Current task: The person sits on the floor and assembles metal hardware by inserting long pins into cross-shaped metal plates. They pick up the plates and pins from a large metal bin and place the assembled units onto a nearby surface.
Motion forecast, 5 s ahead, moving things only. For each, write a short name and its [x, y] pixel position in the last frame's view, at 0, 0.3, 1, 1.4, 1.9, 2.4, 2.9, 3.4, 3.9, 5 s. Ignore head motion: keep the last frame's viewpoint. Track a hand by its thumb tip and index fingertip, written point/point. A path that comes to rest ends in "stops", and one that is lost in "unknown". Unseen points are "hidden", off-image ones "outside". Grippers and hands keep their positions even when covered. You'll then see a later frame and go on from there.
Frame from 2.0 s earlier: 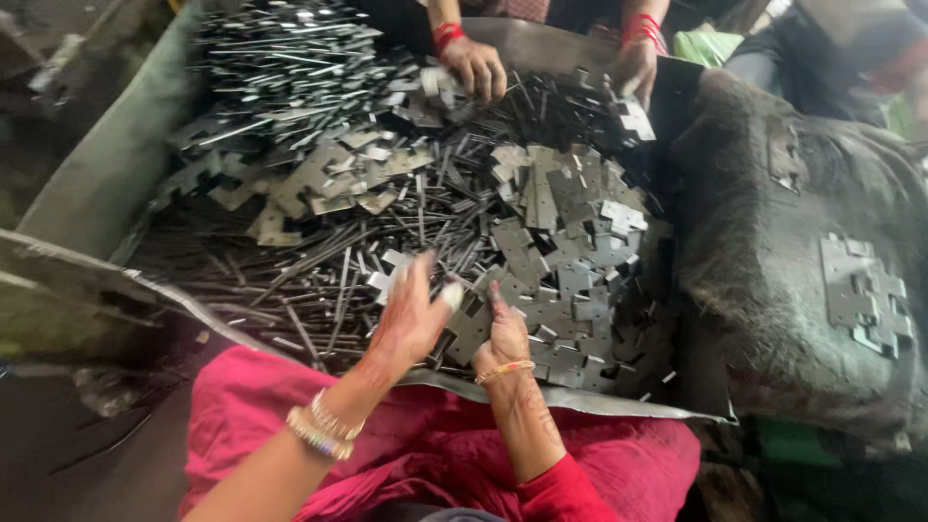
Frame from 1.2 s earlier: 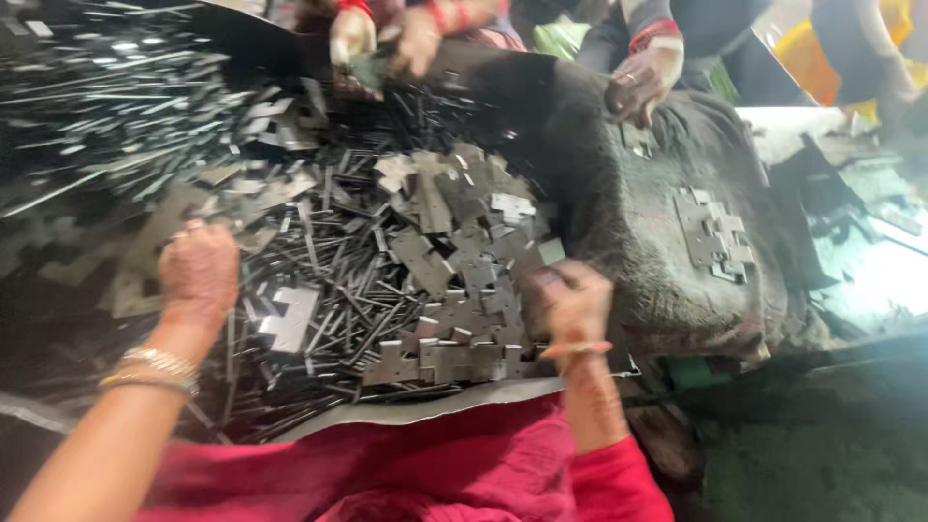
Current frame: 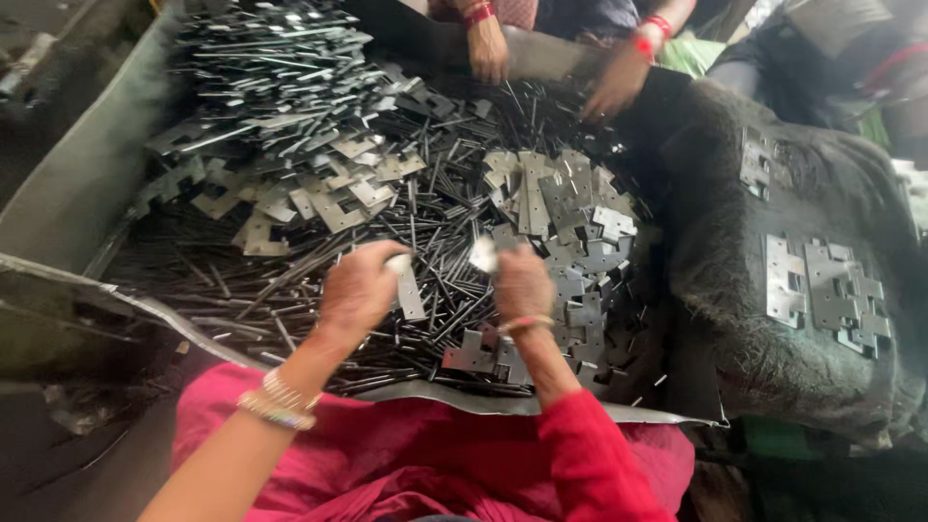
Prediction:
notched metal hinge plate: [484, 255] [611, 324] [460, 365] [477, 377] [718, 252] [779, 276] [779, 276] [779, 276] hidden hidden
notched metal hinge plate: [409, 290] [409, 290] [409, 290] [409, 290] [392, 273] [457, 334] [456, 251] [586, 270] [534, 342] [510, 342]
left hand: [403, 265]/[406, 256] [518, 243]/[507, 208] [435, 353]/[427, 337] [454, 368]/[457, 353] [363, 307]/[359, 283] [434, 368]/[455, 351] [339, 311]/[352, 288] [480, 262]/[490, 245] [456, 250]/[451, 254] [371, 264]/[375, 245]
right hand: [507, 265]/[506, 269] [610, 305]/[595, 299] [472, 319]/[438, 318] [503, 332]/[512, 304] [709, 280]/[720, 283] [504, 297]/[486, 304] [463, 262]/[467, 260] [590, 265]/[577, 263] [526, 326]/[520, 308] [516, 360]/[519, 342]

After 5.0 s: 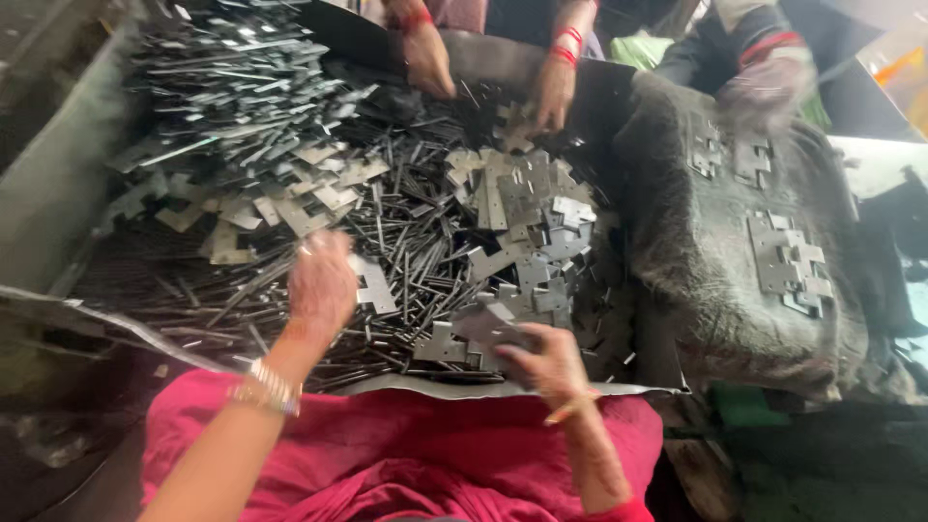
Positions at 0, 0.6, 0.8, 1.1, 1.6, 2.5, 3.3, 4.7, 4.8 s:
notched metal hinge plate: [490, 331] [728, 257] stops
notched metal hinge plate: [373, 284] [373, 284] [373, 284] [373, 284] [376, 286] [448, 319] [509, 271] hidden hidden
notched metal hinge plate: hidden hidden [441, 279] [426, 254] [455, 245] [452, 318] [508, 272] hidden hidden
notched metal hinge plate: hidden hidden hidden hidden hidden hidden hidden [406, 255] [426, 245]
left hand: [353, 264]/[356, 246] [356, 226]/[348, 213] [414, 259]/[416, 259] [336, 259]/[351, 254] [363, 289]/[360, 285] [428, 324]/[420, 311] [345, 193]/[342, 181] [316, 285]/[318, 261] [351, 284]/[358, 268]
right hand: [499, 350]/[502, 333] [730, 253]/[782, 255] [526, 310]/[538, 273] [442, 282]/[439, 269] [469, 265]/[464, 259] [465, 294]/[448, 293] [530, 295]/[539, 287] [421, 269]/[422, 272] [435, 260]/[443, 264]

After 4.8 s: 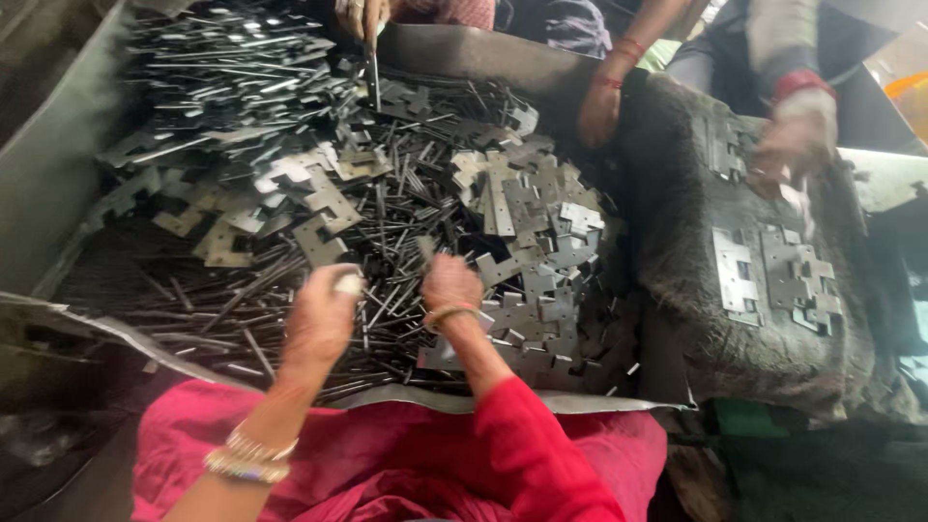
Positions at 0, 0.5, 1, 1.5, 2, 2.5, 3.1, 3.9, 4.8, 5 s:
notched metal hinge plate: [429, 254] [563, 338] [449, 353] [447, 349] [659, 249] [752, 277] hidden hidden hidden hidden
notched metal hinge plate: [319, 242] [319, 242] [319, 242] [319, 242] [393, 279] [471, 317] [517, 266] hidden hidden hidden
notched metal hinge plate: hidden hidden hidden hidden hidden hidden hidden [364, 307] [254, 350] [262, 342]
metal hinge plate with pin: hidden hidden hidden hidden hidden hidden hidden [437, 319] [319, 419] [422, 392]
left hand: [350, 292]/[358, 276] [485, 269]/[477, 259] [426, 347]/[418, 325] [432, 351]/[440, 336] [283, 260]/[273, 263] [436, 352]/[437, 339] [442, 315]/[442, 304] [338, 299]/[341, 285] [256, 344]/[261, 330] [263, 344]/[267, 332]
right hand: [437, 268]/[445, 272] [555, 319]/[546, 303] [456, 318]/[442, 312] [476, 326]/[493, 289] [660, 272]/[678, 272] [466, 285]/[453, 282] [511, 259]/[517, 256] [430, 328]/[420, 321] [354, 404]/[355, 387] [431, 360]/[419, 344]

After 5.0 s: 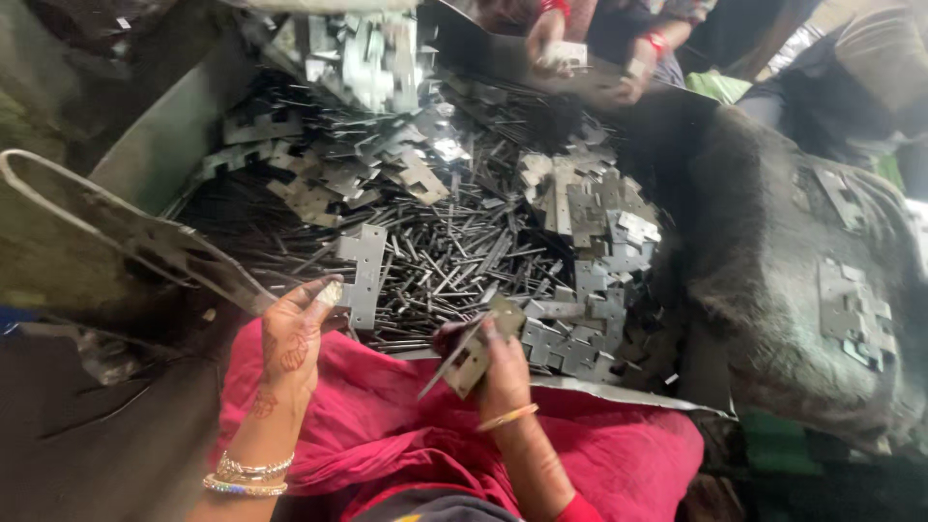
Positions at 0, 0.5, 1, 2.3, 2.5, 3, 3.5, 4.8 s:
notched metal hinge plate: [360, 273] [512, 325] [508, 345] [801, 305] [801, 305] [801, 305] [801, 305] hidden
metal hinge plate with pin: [481, 345] [537, 356] [514, 348] [801, 305] [801, 305] [801, 305] [801, 305] hidden
notched metal hinge plate: hidden hidden hidden [482, 288] [466, 293] [500, 250] [608, 372] [510, 349]
left hand: [337, 291]/[340, 282] [470, 324]/[477, 311] [478, 344]/[471, 321] [471, 261]/[466, 265] [447, 275]/[447, 255] [475, 238]/[473, 235] [489, 237]/[476, 232] [468, 273]/[473, 267]
right hand: [483, 326]/[473, 312] [520, 336]/[511, 324] [531, 323]/[500, 311] [588, 325]/[594, 292] [466, 299]/[458, 278] [543, 246]/[540, 252] [624, 344]/[607, 340] [534, 326]/[512, 315]

